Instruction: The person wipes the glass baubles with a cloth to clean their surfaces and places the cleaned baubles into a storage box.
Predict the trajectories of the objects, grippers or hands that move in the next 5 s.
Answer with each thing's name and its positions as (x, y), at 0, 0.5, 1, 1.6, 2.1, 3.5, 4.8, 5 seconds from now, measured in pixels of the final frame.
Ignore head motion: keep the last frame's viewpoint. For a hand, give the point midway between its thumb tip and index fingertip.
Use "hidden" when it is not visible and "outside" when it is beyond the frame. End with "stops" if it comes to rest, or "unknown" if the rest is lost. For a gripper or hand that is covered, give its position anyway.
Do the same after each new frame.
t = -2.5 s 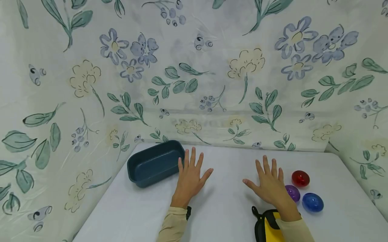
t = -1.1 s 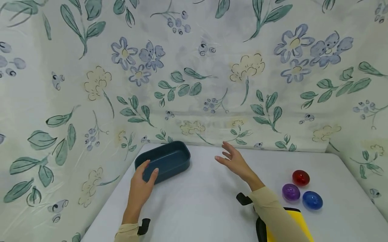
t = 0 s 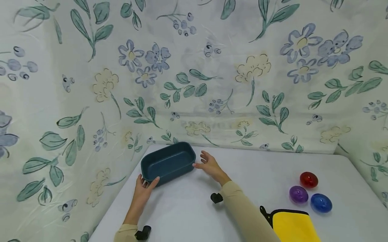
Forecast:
dark teal storage box: (169, 163) (169, 163) (170, 165) (170, 166) (173, 167) (196, 168) (220, 168) (222, 168)
left hand: (140, 175) (144, 175) (141, 175) (144, 174) (145, 176) (168, 173) (191, 170) (193, 170)
right hand: (188, 157) (183, 159) (182, 159) (181, 162) unknown

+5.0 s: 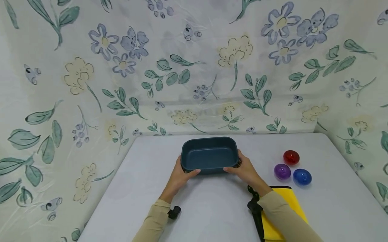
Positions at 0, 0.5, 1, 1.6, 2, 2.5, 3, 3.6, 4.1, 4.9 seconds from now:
dark teal storage box: (210, 155) (217, 156) (222, 156) stops
yellow cloth with black trim: (289, 202) (289, 202) (289, 202) (289, 202) (289, 202) (289, 202) (289, 202) (276, 213) (273, 207) (244, 220)
left hand: (181, 160) (188, 160) (192, 160) (194, 159) (194, 159) (194, 159) (194, 159) (194, 159) (190, 158) (225, 178)
right hand: (221, 157) (228, 157) (233, 158) (234, 158) (237, 160) (257, 173) (284, 192) (279, 202) (273, 194) (240, 195)

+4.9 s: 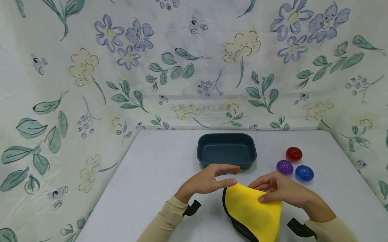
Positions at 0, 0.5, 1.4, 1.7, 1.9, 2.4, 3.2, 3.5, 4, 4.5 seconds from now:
yellow cloth with black trim: (254, 212) (250, 205) (189, 202) (185, 206) (185, 207) (189, 205) (189, 200) (187, 196) (182, 178) (187, 160)
blue glass bauble: (304, 173) (304, 173) (304, 173) (304, 173) (304, 180) (304, 176) (305, 178) (306, 172) (291, 163) (268, 154)
left hand: (227, 174) (230, 193) (172, 187) (165, 189) (166, 190) (170, 192) (172, 188) (171, 184) (166, 167) (172, 149)
right hand: (242, 190) (248, 174) (299, 168) (298, 172) (294, 174) (293, 173) (293, 174) (295, 169) (282, 160) (262, 151)

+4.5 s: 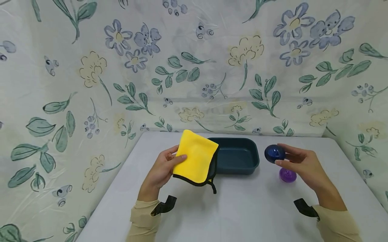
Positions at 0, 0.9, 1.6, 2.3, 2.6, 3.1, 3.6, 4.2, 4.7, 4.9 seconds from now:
yellow cloth with black trim: (196, 158) (214, 159) (220, 164) (222, 168) (222, 167) (220, 166) (219, 168) (223, 171) stops
blue glass bauble: (275, 153) (235, 158) (230, 160) (232, 156) (233, 157) (231, 162) (228, 167) (230, 158) (234, 158) (236, 159)
left hand: (178, 150) (200, 151) (209, 156) (213, 163) (213, 159) (209, 156) (209, 158) (212, 163) (213, 162) (213, 160)
right hand: (267, 151) (227, 156) (221, 159) (223, 156) (223, 156) (223, 161) (220, 165) (223, 158) stops

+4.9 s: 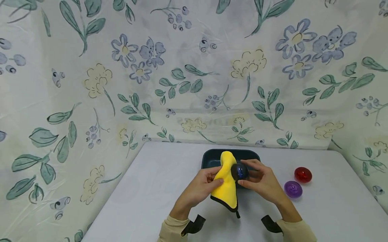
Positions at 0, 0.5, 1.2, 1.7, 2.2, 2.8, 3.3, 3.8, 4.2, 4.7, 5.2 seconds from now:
blue glass bauble: (239, 172) (239, 176) (236, 179) (234, 175) (237, 171) (235, 177) (233, 183) (232, 180) (233, 175) (235, 172) (238, 174)
right hand: (229, 170) (227, 175) (225, 178) (226, 173) (228, 170) (227, 176) (224, 181) (225, 177) (226, 174) stops

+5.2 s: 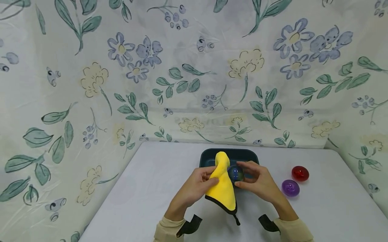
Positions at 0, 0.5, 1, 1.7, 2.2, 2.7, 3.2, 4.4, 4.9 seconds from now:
blue glass bauble: (236, 174) (236, 179) (232, 183) (232, 175) (234, 172) (237, 172) (237, 176) (230, 183) (230, 178)
right hand: (225, 172) (224, 178) (221, 181) (222, 174) (226, 170) (228, 171) (227, 175) (220, 180) (221, 177)

